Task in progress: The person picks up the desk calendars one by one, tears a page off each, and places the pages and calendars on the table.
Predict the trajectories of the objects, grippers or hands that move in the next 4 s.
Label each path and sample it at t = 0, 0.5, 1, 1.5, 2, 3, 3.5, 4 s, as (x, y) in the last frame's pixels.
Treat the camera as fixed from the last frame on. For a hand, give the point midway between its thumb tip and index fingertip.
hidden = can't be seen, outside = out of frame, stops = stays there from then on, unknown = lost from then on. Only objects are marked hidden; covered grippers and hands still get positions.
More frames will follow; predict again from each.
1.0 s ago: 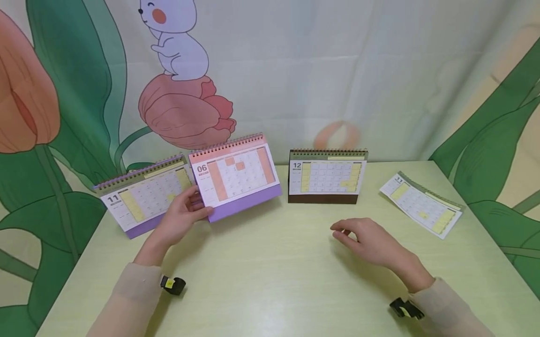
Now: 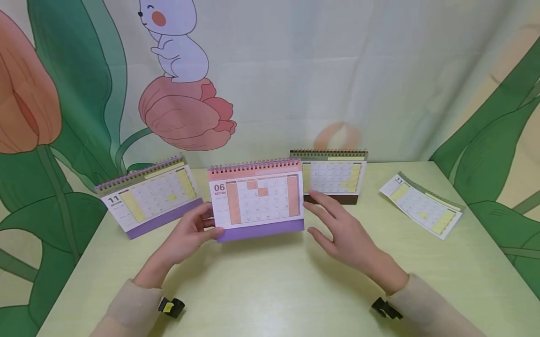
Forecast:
pink desk calendar with purple base: (257, 199) (274, 204) (292, 208) (304, 207) (313, 206) (309, 199) (305, 199) (304, 196)
pink June calendar page: (257, 196) (273, 200) (292, 205) (304, 203) (313, 201) (309, 193) (305, 193) (304, 191)
left hand: (225, 213) (239, 216) (253, 219) (265, 218) (273, 220) (273, 216) (267, 211) (264, 208)
right hand: (297, 212) (281, 218) (274, 217) (283, 209) (291, 204) (290, 195) (288, 197) (286, 203)

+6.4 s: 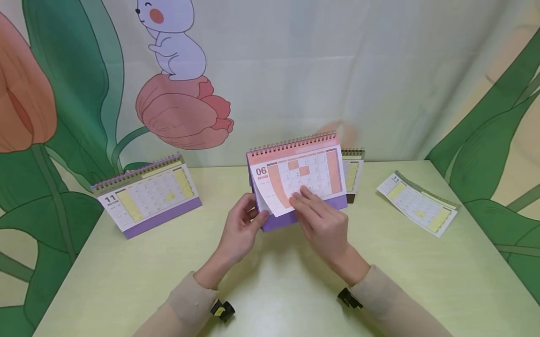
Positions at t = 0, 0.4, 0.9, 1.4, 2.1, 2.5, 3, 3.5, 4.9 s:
pink desk calendar with purple base: (297, 182) (297, 179) (298, 176) (300, 175) (297, 176) (296, 178) (293, 179) (282, 183) (235, 185)
pink June calendar page: (298, 176) (298, 174) (299, 168) (302, 169) (302, 168) (306, 171) (312, 164) (325, 163) (388, 159)
left hand: (263, 201) (262, 200) (263, 198) (264, 197) (262, 196) (261, 197) (255, 195) (245, 196) (210, 198)
right hand: (284, 199) (284, 199) (289, 194) (290, 195) (297, 193) (302, 194) (310, 185) (326, 178) (390, 164)

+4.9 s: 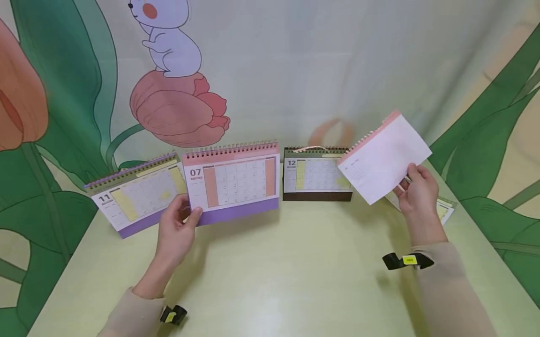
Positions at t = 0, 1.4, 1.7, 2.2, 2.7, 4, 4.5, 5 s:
pink June calendar page: (385, 157) (385, 166) (391, 167) (410, 167) (420, 166) (420, 172) (434, 185) (439, 190)
right hand: (387, 162) (383, 169) (390, 169) (407, 170) (415, 167) (407, 167) (403, 178) (401, 182)

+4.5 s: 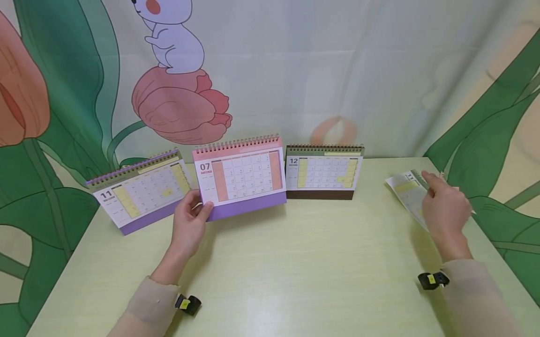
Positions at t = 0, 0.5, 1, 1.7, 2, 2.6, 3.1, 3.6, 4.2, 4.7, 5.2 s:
pink June calendar page: (436, 184) (441, 190) (453, 203) (436, 195) (438, 196) (423, 199) stops
green November calendar page: (420, 201) (419, 200) (420, 199) (415, 199) (414, 198) (419, 219) stops
right hand: (405, 177) (403, 181) (397, 187) (393, 186) (395, 184) (385, 192) (378, 194) (369, 196) (353, 203) (341, 209) (337, 209)

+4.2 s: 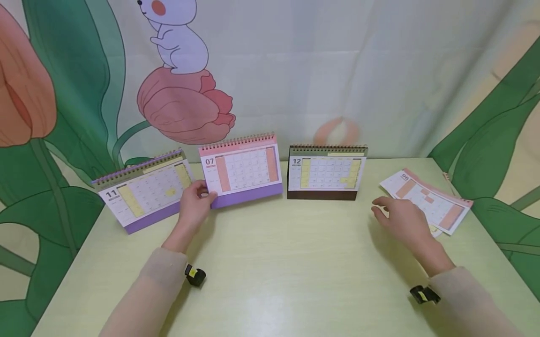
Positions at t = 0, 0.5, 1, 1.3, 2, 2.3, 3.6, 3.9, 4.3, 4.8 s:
left hand: (215, 187) (216, 189) (216, 188) (216, 187) (210, 192) (203, 202) (141, 220) (138, 216) stops
right hand: (356, 203) (344, 209) (341, 209) (339, 211) stops

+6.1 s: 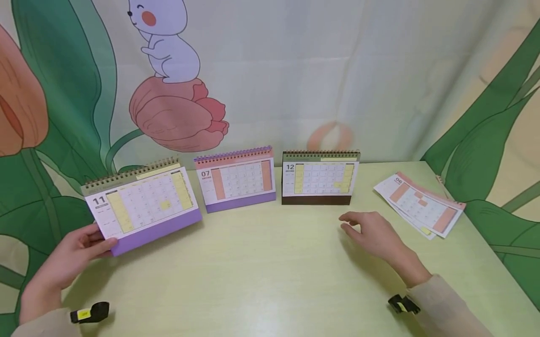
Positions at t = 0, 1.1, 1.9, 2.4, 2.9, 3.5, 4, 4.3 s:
green desk calendar with purple base: (143, 206) (180, 228) (220, 221) (240, 215) (254, 212) (271, 213) (280, 208) (286, 209)
left hand: (130, 225) (153, 239) (190, 231) (210, 226) (225, 225) (238, 226) (246, 224) (251, 224)
right hand: (327, 217) (302, 220) (289, 225) (285, 219) (283, 214) (271, 219) (263, 217) (264, 214)

